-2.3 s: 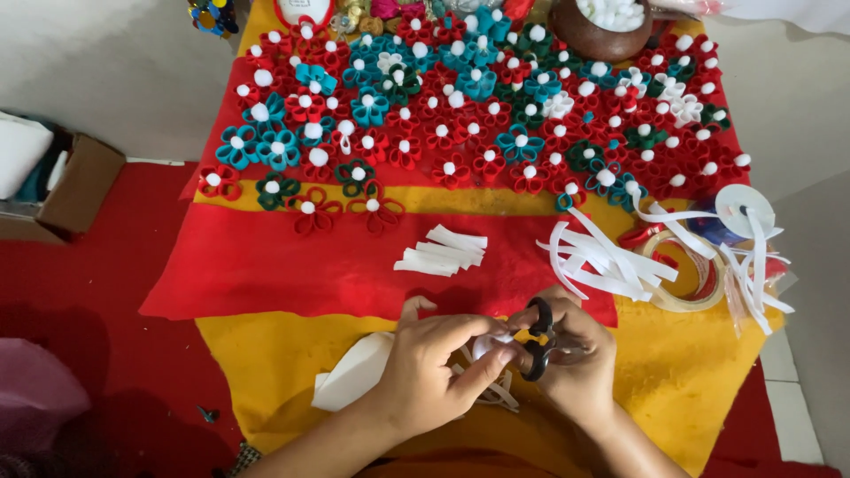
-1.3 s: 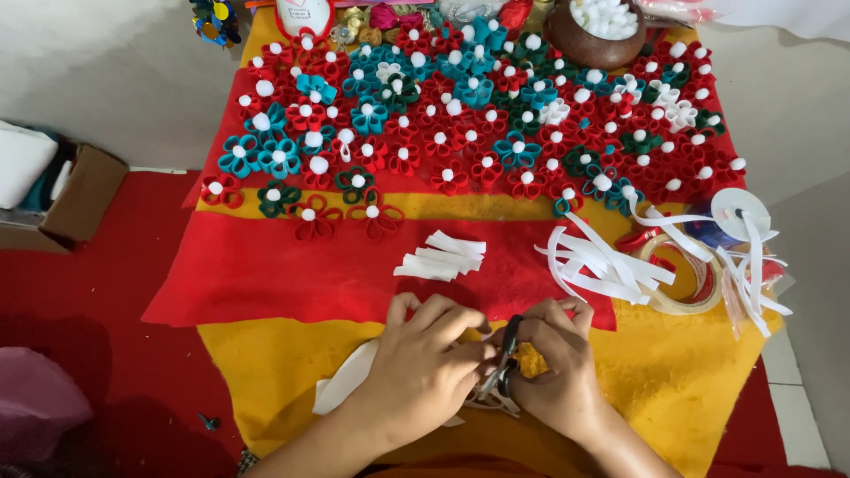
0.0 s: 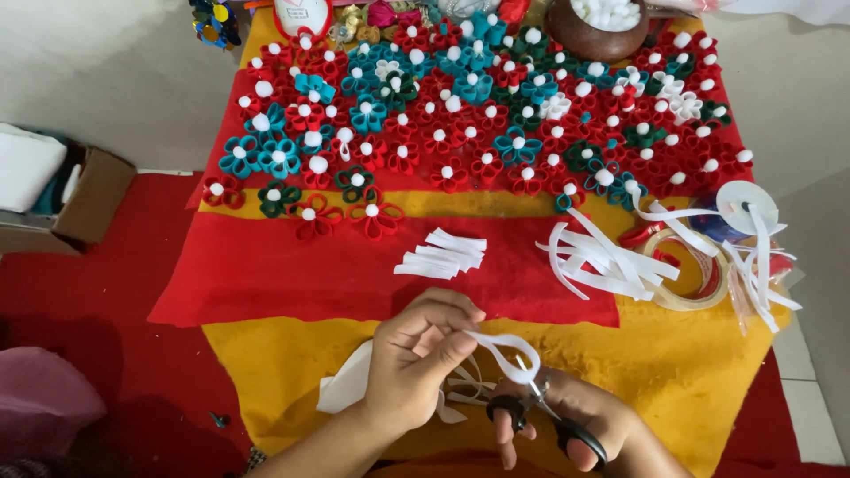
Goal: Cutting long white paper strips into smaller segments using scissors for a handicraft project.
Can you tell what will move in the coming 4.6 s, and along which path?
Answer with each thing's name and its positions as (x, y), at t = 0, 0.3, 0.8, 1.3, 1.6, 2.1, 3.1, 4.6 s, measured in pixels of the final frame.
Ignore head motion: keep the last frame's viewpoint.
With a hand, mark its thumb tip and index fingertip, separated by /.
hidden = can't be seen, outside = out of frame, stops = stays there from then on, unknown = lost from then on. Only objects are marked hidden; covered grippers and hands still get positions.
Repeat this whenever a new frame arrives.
black-handled scissors: (542, 406) (560, 425) (573, 424) (575, 417) (695, 367) (675, 314) (595, 316) (671, 260)
folded white strip: (505, 353) (518, 380) (526, 388) (528, 380) (447, 311) (430, 277) stops
left hand: (471, 336)/(474, 330) (486, 357)/(486, 352) (476, 374)/(482, 364) (474, 369)/(478, 365) (402, 314)/(407, 308) (408, 284)/(406, 283) (501, 325)/(507, 309) (448, 282)/(454, 282)
right hand: (589, 455)/(503, 436) (594, 466)/(516, 456) (592, 465)/(503, 415) (615, 459)/(511, 433) (700, 415)/(613, 409) (634, 325)/(644, 317) (567, 316)/(580, 311) (664, 271)/(667, 252)

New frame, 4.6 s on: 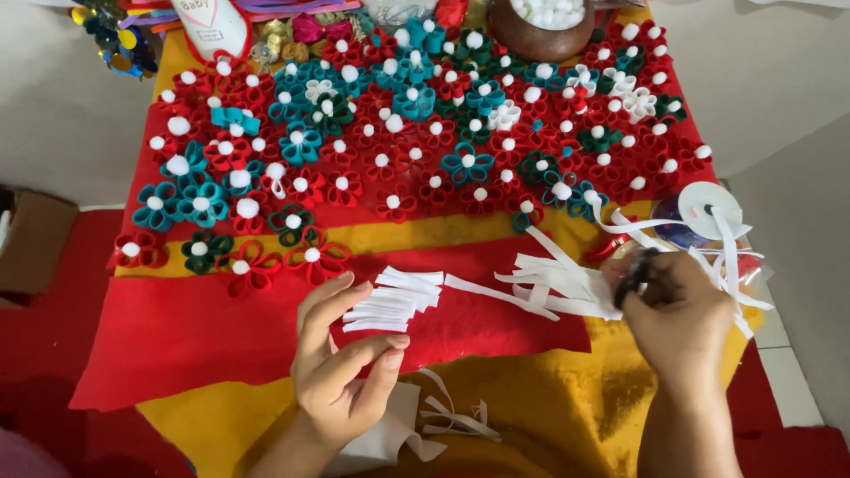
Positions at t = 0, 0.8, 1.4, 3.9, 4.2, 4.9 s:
black-handled scissors: (637, 276) (681, 334) (517, 360) (551, 262) (551, 262) (574, 254)
long flat white strip: (571, 266) (614, 313) (415, 327) (285, 286) (278, 278) (319, 272)
left hand: (391, 348)/(401, 342) (422, 383)/(444, 349) (435, 346)/(426, 295) (297, 279)/(280, 257) (307, 279)/(275, 253) (340, 289)/(323, 260)
right hand: (631, 289)/(633, 270) (621, 342)/(642, 327) (482, 379)/(493, 348) unknown

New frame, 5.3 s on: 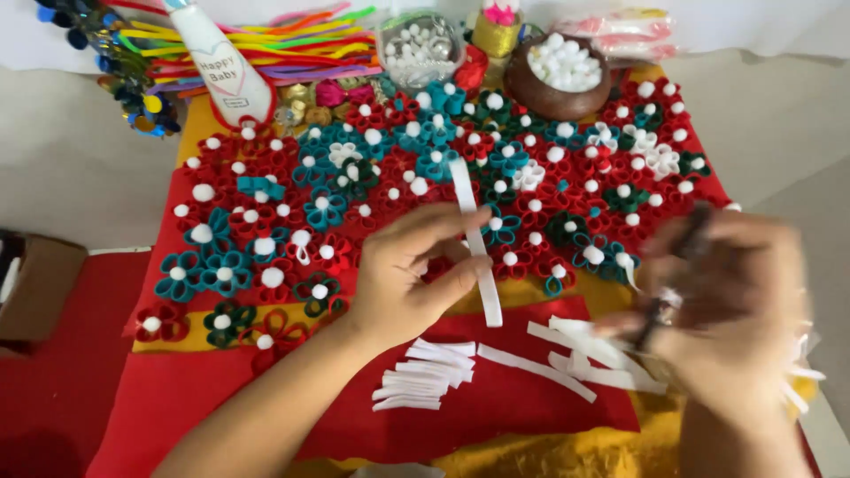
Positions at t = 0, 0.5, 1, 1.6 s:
black-handled scissors: (671, 285) (492, 365) (558, 325) (564, 321)
long flat white strip: (475, 242) (471, 253) (490, 285) (485, 301)
left hand: (490, 270)/(491, 226) (482, 267)/(481, 232) (505, 321)/(501, 292) (498, 315)/(477, 315)
right hand: (606, 324)/(697, 244) (508, 342)/(508, 344) (515, 314)/(543, 290) (517, 305)/(558, 276)

